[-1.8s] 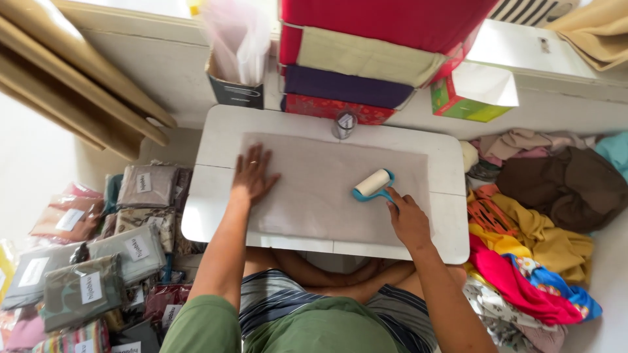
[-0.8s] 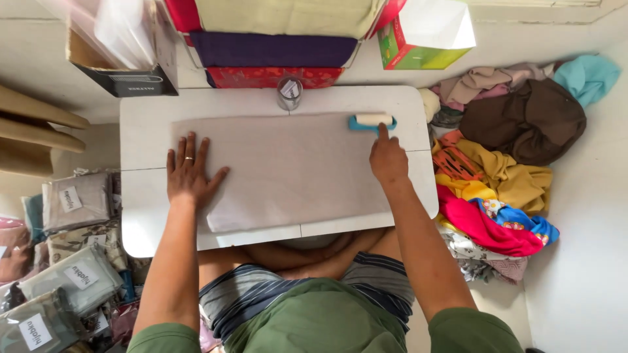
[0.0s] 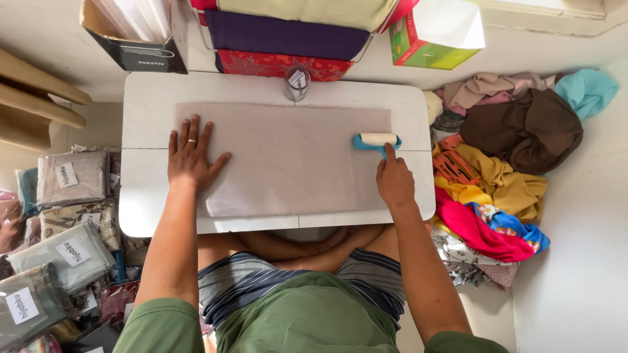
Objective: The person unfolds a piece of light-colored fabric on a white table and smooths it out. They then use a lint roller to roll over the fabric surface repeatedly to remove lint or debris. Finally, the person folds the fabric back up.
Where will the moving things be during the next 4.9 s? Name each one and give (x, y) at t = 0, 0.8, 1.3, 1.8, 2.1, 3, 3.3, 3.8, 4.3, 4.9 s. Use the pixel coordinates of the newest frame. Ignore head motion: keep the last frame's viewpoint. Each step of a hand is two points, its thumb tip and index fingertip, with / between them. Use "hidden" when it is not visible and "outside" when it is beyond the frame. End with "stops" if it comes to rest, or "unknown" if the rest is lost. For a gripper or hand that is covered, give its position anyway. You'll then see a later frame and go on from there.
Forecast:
light beige fabric: (286, 160) (293, 162) (302, 163) (288, 156) (289, 159) (296, 159) (290, 156) (284, 160) (283, 159) (273, 157)
blue-handled lint roller: (378, 143) (337, 185) (208, 194) (324, 176) (400, 176) (182, 141) (231, 119) (228, 125) (389, 140) (362, 119)
left hand: (230, 154)/(209, 125) (208, 220)/(210, 159) (201, 227)/(205, 155) (201, 207)/(201, 161) (199, 211)/(192, 158) (204, 195)/(197, 189) (207, 193)/(197, 189) (203, 193)/(190, 186) (201, 190)/(187, 186) (197, 189)/(185, 185)
right hand: (384, 164)/(388, 150) (352, 188)/(342, 176) (226, 198)/(211, 185) (342, 181)/(331, 168) (417, 179)/(407, 166) (203, 141)/(192, 132) (247, 122)/(236, 112) (254, 132)/(239, 115) (402, 149)/(401, 136) (364, 142)/(371, 121)

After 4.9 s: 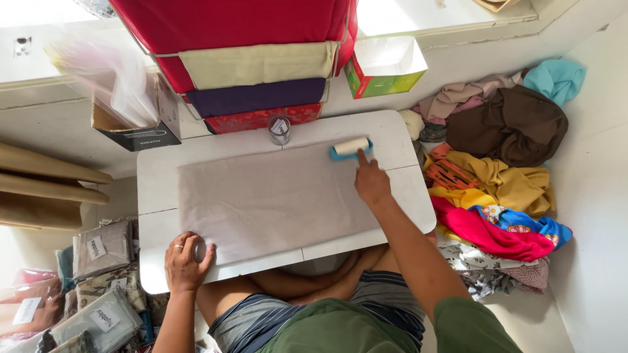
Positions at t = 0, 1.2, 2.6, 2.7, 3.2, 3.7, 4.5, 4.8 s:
light beige fabric: (277, 201) (284, 201) (300, 217) (301, 231) (296, 166) (287, 207) (286, 218) (286, 217)
blue-handled lint roller: (352, 150) (381, 53) (395, 72) stops
left hand: (211, 244)/(199, 242) (218, 249)/(201, 244) (226, 212)/(225, 200) (218, 234)/(216, 224) (188, 178)/(194, 167) (220, 266)/(223, 254) (243, 227)/(222, 195) (248, 222)/(226, 192)
right hand: (359, 171)/(362, 150) (393, 73)/(401, 51) (374, 189)/(368, 176) (387, 207)/(384, 195) (404, 137)/(401, 123) (389, 229)/(385, 220) (336, 199)/(349, 172) (330, 195)/(342, 165)

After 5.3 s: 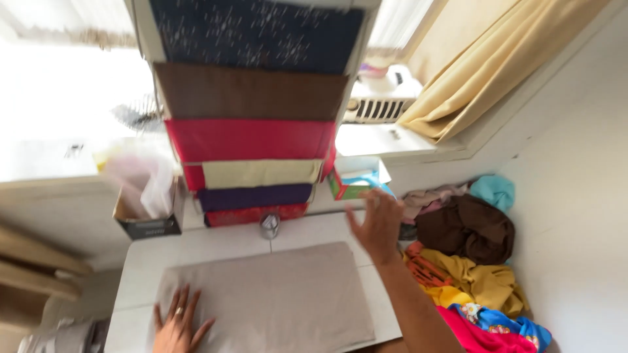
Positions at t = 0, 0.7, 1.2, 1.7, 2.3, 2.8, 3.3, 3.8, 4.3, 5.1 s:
light beige fabric: (270, 304) (271, 292) (271, 294) (269, 292) (280, 288) (291, 291) (280, 285) (288, 285) (277, 289) (281, 284)
blue-handled lint roller: (365, 181) (360, 272) (340, 230) (359, 300) (368, 288) (332, 290) (295, 285) (340, 284) (304, 283) (238, 264)
left hand: (213, 320)/(197, 289) (211, 322)/(189, 294) (213, 318)/(192, 293) (213, 317)/(192, 292) (209, 320)/(190, 298) (218, 333)/(193, 303) (213, 325)/(196, 297) (206, 324)/(192, 291) (192, 328)/(185, 291) (194, 280)/(185, 264)
right hand: (349, 204)/(363, 195) (376, 294)/(377, 275) (346, 245)/(347, 232) (367, 314)/(367, 298) (383, 288)/(378, 276) (357, 279)/(344, 267) (319, 273)/(312, 261) (356, 268)/(349, 259) (325, 271)/(318, 261) (262, 255)/(251, 248)

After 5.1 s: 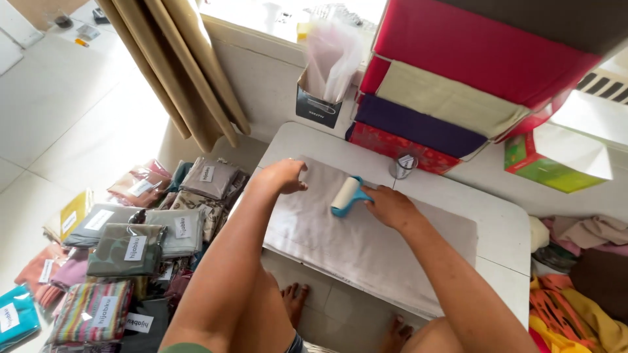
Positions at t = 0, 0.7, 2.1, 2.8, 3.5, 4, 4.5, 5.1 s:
light beige fabric: (371, 238) (364, 240) (349, 233) (352, 227) (357, 226) (347, 229) (355, 231) (359, 229)
blue-handled lint roller: (348, 196) (306, 181) (450, 259) (455, 229) (444, 277) (357, 219) (337, 210) (332, 219)
left hand: (305, 188)/(303, 170) (281, 178)/(289, 166) (285, 192)/(290, 182) (292, 196)/(292, 183) (283, 202)/(284, 196) (287, 194)/(288, 181) (285, 186)/(286, 177) (285, 182)/(287, 178)
right hand: (369, 203)/(361, 191) (325, 190)/(319, 177) (472, 262)/(473, 257) (464, 248)/(471, 237) (470, 273)/(465, 270) (381, 230)/(370, 214) (350, 208)/(345, 202) (349, 227)/(343, 215)

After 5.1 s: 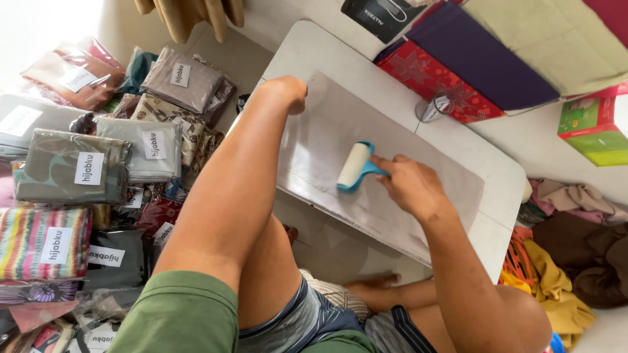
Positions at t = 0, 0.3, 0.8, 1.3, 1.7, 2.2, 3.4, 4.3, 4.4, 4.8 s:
blue-handled lint roller: (357, 167) (285, 145) (283, 153) (310, 175) (471, 263) (465, 250) (471, 208) (459, 243) (471, 240) (413, 159)
left hand: (296, 108)/(296, 103) (292, 110)/(296, 104) (287, 112)/(301, 109) (284, 146)/(302, 120) (271, 153)/(304, 120) (288, 148)/(315, 120) (328, 155)/(327, 134) (312, 143)/(309, 128) (311, 144)/(306, 131) (304, 133)/(295, 120)
right hand: (378, 180)/(370, 164) (305, 163)/(298, 140) (307, 181)/(299, 154) (332, 201)/(326, 172) (502, 287)/(487, 260) (492, 278)/(486, 252) (474, 233)/(484, 219) (480, 263)/(479, 246) (493, 258)/(491, 238) (436, 177)/(430, 157)

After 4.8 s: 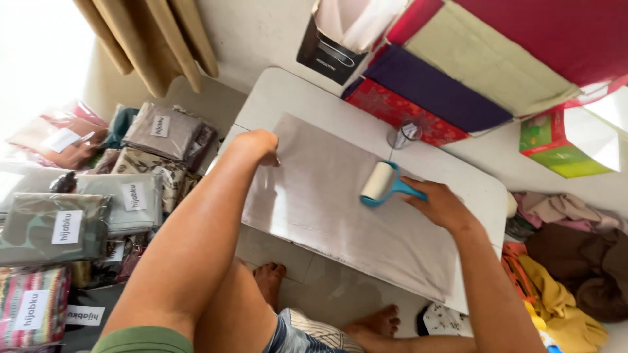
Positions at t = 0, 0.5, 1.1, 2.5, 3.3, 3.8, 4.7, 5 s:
light beige fabric: (348, 211) (352, 209) (353, 209) (345, 197) (353, 196) (351, 201) (354, 209) (364, 209)
blue-handled lint roller: (384, 183) (315, 151) (372, 173) (442, 285) (417, 219) (414, 222) (382, 238) (268, 199)
left hand: (277, 168)/(268, 156) (274, 140)/(272, 135) (277, 170)/(280, 147) (277, 165)/(280, 155) (300, 226)/(330, 180) (325, 255)/(348, 232) (298, 168)/(303, 156) (286, 146)/(292, 137)
right hand: (406, 199)/(399, 180) (331, 151)/(320, 136) (399, 189)/(393, 170) (454, 309)/(457, 293) (423, 249)/(430, 230) (422, 250)/(428, 231) (412, 255)/(398, 233) (296, 214)/(282, 194)

